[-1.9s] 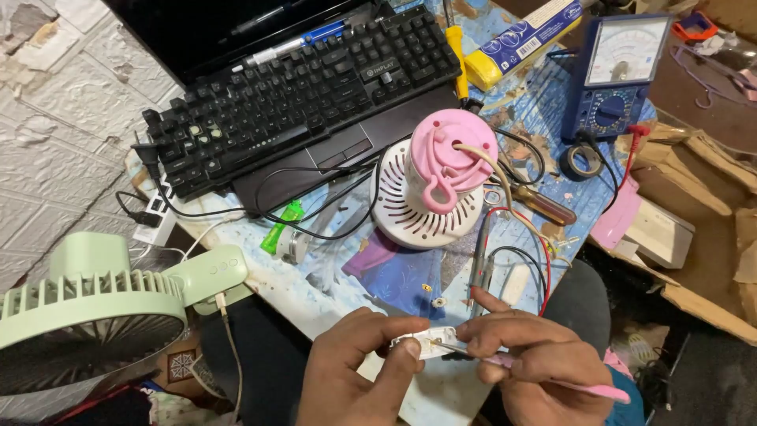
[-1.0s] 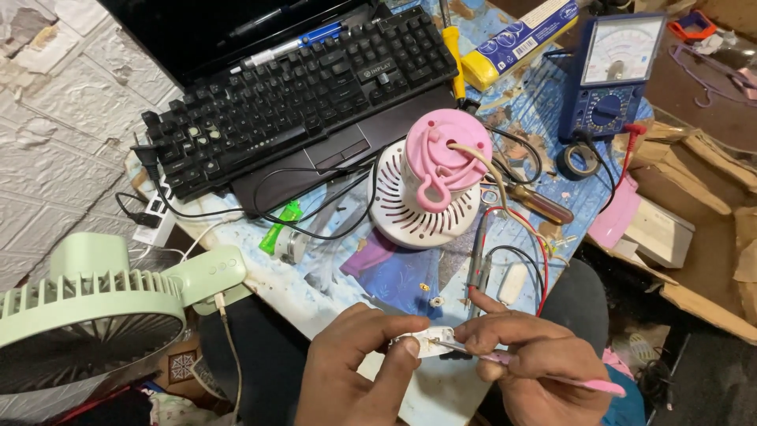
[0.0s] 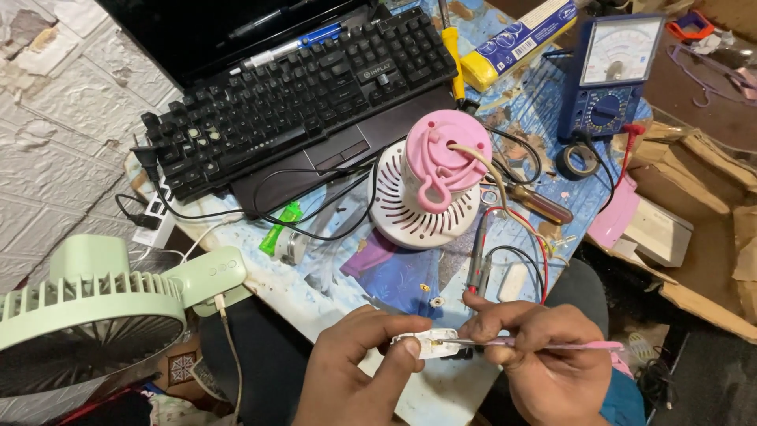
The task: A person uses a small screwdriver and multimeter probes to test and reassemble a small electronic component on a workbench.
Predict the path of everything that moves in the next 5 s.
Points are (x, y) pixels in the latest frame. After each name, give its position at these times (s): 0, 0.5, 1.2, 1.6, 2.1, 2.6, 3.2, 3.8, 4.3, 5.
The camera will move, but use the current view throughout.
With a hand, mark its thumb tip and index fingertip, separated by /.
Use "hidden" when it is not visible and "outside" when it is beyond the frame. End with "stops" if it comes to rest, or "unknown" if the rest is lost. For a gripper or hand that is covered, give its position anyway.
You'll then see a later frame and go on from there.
pink-handled metal tweezers: (530, 344) (538, 338) (517, 358) (514, 360) (515, 358) (518, 359) (517, 369) (515, 372) (516, 363) (521, 359)
right hand: (500, 345)/(519, 347) (512, 344)/(543, 339) (484, 359)/(506, 356) (482, 359)/(500, 365) (483, 358)/(507, 360) (491, 360)/(512, 366) (491, 371)/(511, 369) (490, 376)/(503, 376) (491, 361)/(509, 362) (497, 360)/(517, 368)

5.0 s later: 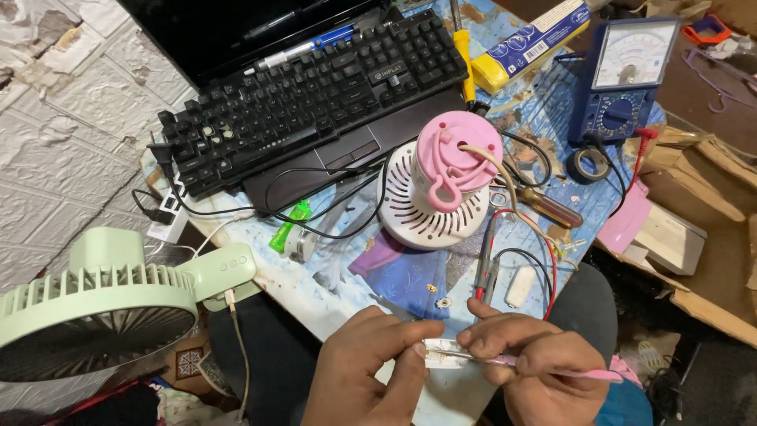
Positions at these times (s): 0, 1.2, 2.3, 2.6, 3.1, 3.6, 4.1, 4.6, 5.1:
small white plastic switch housing: (440, 353) (440, 341) (442, 344) (443, 348) (442, 346) (425, 330) (382, 311) (381, 311) (403, 320)
pink-handled metal tweezers: (526, 363) (556, 319) (538, 384) (543, 380) (593, 342) (581, 330) (474, 312) (448, 306) (528, 320)
tiny brass contact piece: (433, 288) (433, 288) (433, 288) (433, 288) (433, 288) (433, 288) (433, 288) (447, 295) (462, 303)
left hand: (419, 343)/(443, 329) (417, 337)/(436, 319) (447, 356)/(440, 328) (451, 360)/(442, 334) (449, 363)/(441, 327) (432, 344)/(422, 313) (388, 323)/(381, 291) (385, 323)/(379, 295) (406, 333)/(401, 303)
right hand: (502, 363)/(522, 372) (548, 320)/(530, 313) (526, 386)/(506, 380) (523, 377)/(501, 373) (623, 337)/(574, 336) (606, 313)/(556, 332) (463, 307)/(453, 294) (437, 308)/(437, 290) (468, 315)/(475, 298)

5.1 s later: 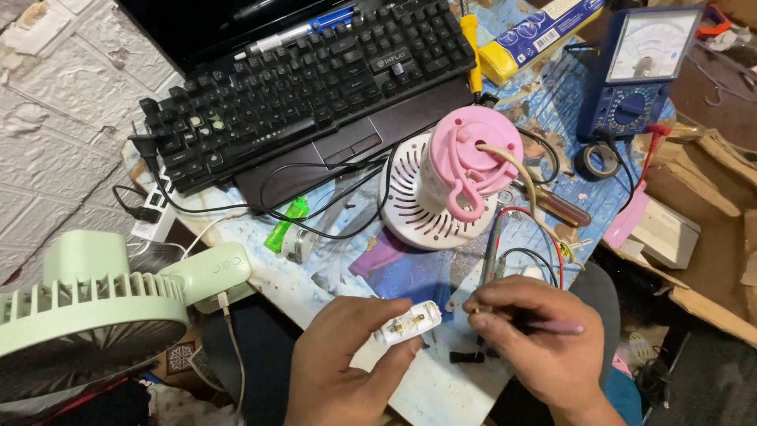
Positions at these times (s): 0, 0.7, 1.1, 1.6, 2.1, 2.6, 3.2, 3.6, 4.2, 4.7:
small white plastic switch housing: (408, 324) (432, 341) (437, 340) (444, 343) (451, 342) (437, 319) (448, 331) (453, 335) (459, 339) (445, 313)
pink-handled metal tweezers: (538, 324) (504, 372) (503, 372) (500, 393) (546, 358) (603, 345) (552, 373) (552, 387) (549, 341) (531, 330)
tiny brass contact piece: (471, 308) (441, 340) (438, 338) (444, 343) (453, 342) (439, 318) (450, 328) (457, 332) (462, 336) (447, 313)
left hand: (412, 338)/(406, 306) (442, 353)/(442, 314) (449, 354)/(446, 314) (448, 357)/(448, 319) (461, 359)/(452, 321) (449, 331)/(439, 300) (455, 337)/(447, 316) (462, 344)/(452, 318) (468, 347)/(458, 322) (426, 325)/(438, 302)
right hand: (475, 319)/(482, 300) (464, 341)/(446, 341) (475, 349)/(445, 337) (476, 359)/(452, 343) (485, 336)/(474, 298) (651, 360)/(525, 322) (479, 359)/(481, 346) (482, 364)/(478, 357) (486, 336)/(485, 327) (470, 316)/(466, 314)

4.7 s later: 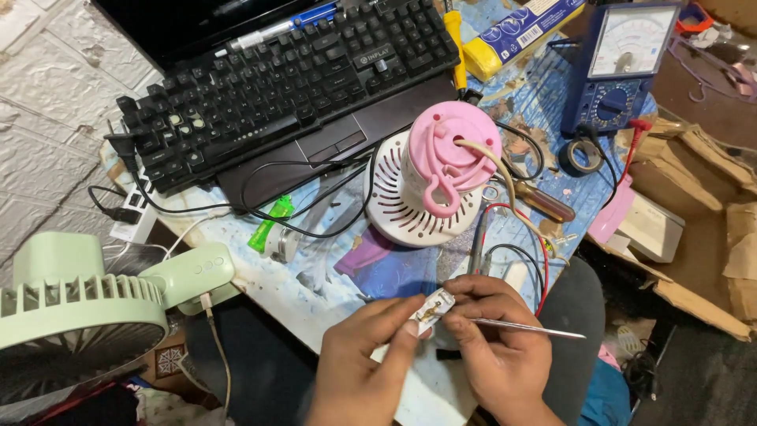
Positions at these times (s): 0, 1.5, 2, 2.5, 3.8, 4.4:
small white plastic switch housing: (431, 311) (407, 310) (406, 311) (403, 311) (394, 314) (391, 320)
pink-handled metal tweezers: (515, 327) (484, 341) (484, 345) (483, 341) (481, 348) (478, 359)
tiny brass contact piece: (432, 311) (409, 312) (407, 313) (404, 314) (396, 315) (394, 320)
left hand: (411, 324)/(424, 301) (399, 320)/(401, 290) (399, 321)/(397, 296) (394, 320)/(391, 294) (388, 326)/(400, 304) (392, 335)/(398, 306)
right hand: (455, 314)/(451, 312) (432, 322)/(425, 317) (433, 324)/(423, 319) (432, 322)/(424, 319) (430, 331)/(418, 327) (427, 337)/(415, 339)

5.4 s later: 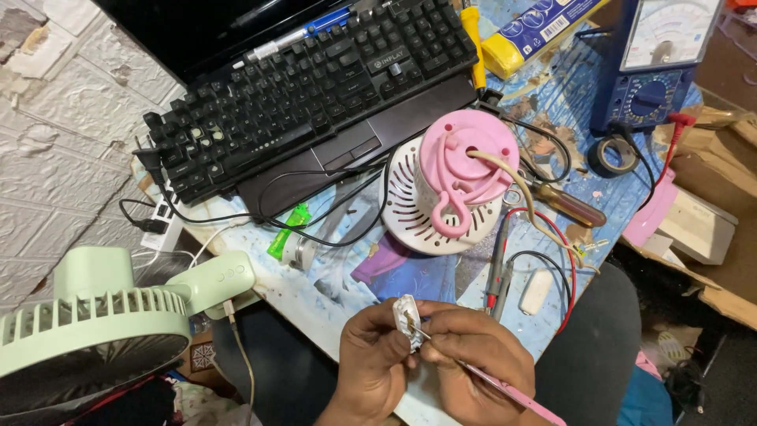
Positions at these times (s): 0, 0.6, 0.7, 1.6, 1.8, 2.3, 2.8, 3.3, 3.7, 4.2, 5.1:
small white plastic switch housing: (408, 323) (408, 323) (409, 324) (407, 325) (410, 321) (381, 294) (329, 277) (374, 291) (400, 301) (424, 320) (422, 310)
pink-handled metal tweezers: (490, 377) (495, 362) (496, 371) (482, 385) (489, 378) (571, 306) (438, 261) (523, 312) (479, 301) (492, 393) (546, 367)
tiny brass contact piece: (410, 323) (410, 324) (412, 325) hidden hidden hidden hidden hidden hidden hidden (514, 325)
left hand: (404, 334)/(408, 318) (406, 337)/(410, 325) (406, 334)/(412, 314) (401, 329)/(397, 316) (406, 325)/(398, 314) (375, 301)/(370, 287) (319, 287)/(314, 268) (365, 298)/(363, 281) (385, 313)/(389, 291) (408, 329)/(418, 311) (411, 318)/(422, 293)
right hand: (432, 346)/(431, 349) (433, 340)/(433, 341) (436, 344)/(430, 344) (419, 353)/(417, 359) (427, 346)/(426, 349) (510, 290)/(509, 278) (458, 292)/(439, 283) (527, 305)/(497, 277) (469, 286)/(466, 274) (470, 357)/(450, 340) (517, 329)/(513, 329)

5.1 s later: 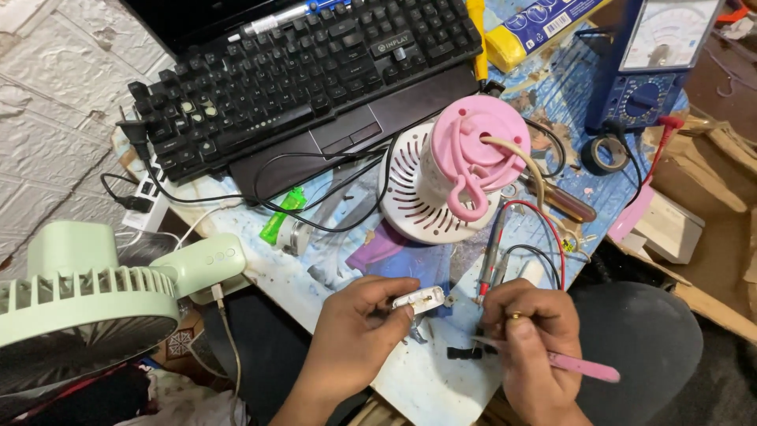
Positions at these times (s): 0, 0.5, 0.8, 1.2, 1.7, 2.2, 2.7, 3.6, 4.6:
pink-handled metal tweezers: (546, 357) (507, 334) (534, 313) (489, 331) (481, 335) (479, 335) (483, 333) stops
tiny brass contact piece: (516, 316) (453, 299) hidden hidden hidden hidden hidden hidden hidden
right hand: (519, 320)/(514, 321) (461, 302)/(457, 304) (474, 309)/(486, 311) (448, 321)/(446, 315) (450, 321)/(437, 321) (447, 318)/(435, 322) (449, 318)/(440, 320) stops

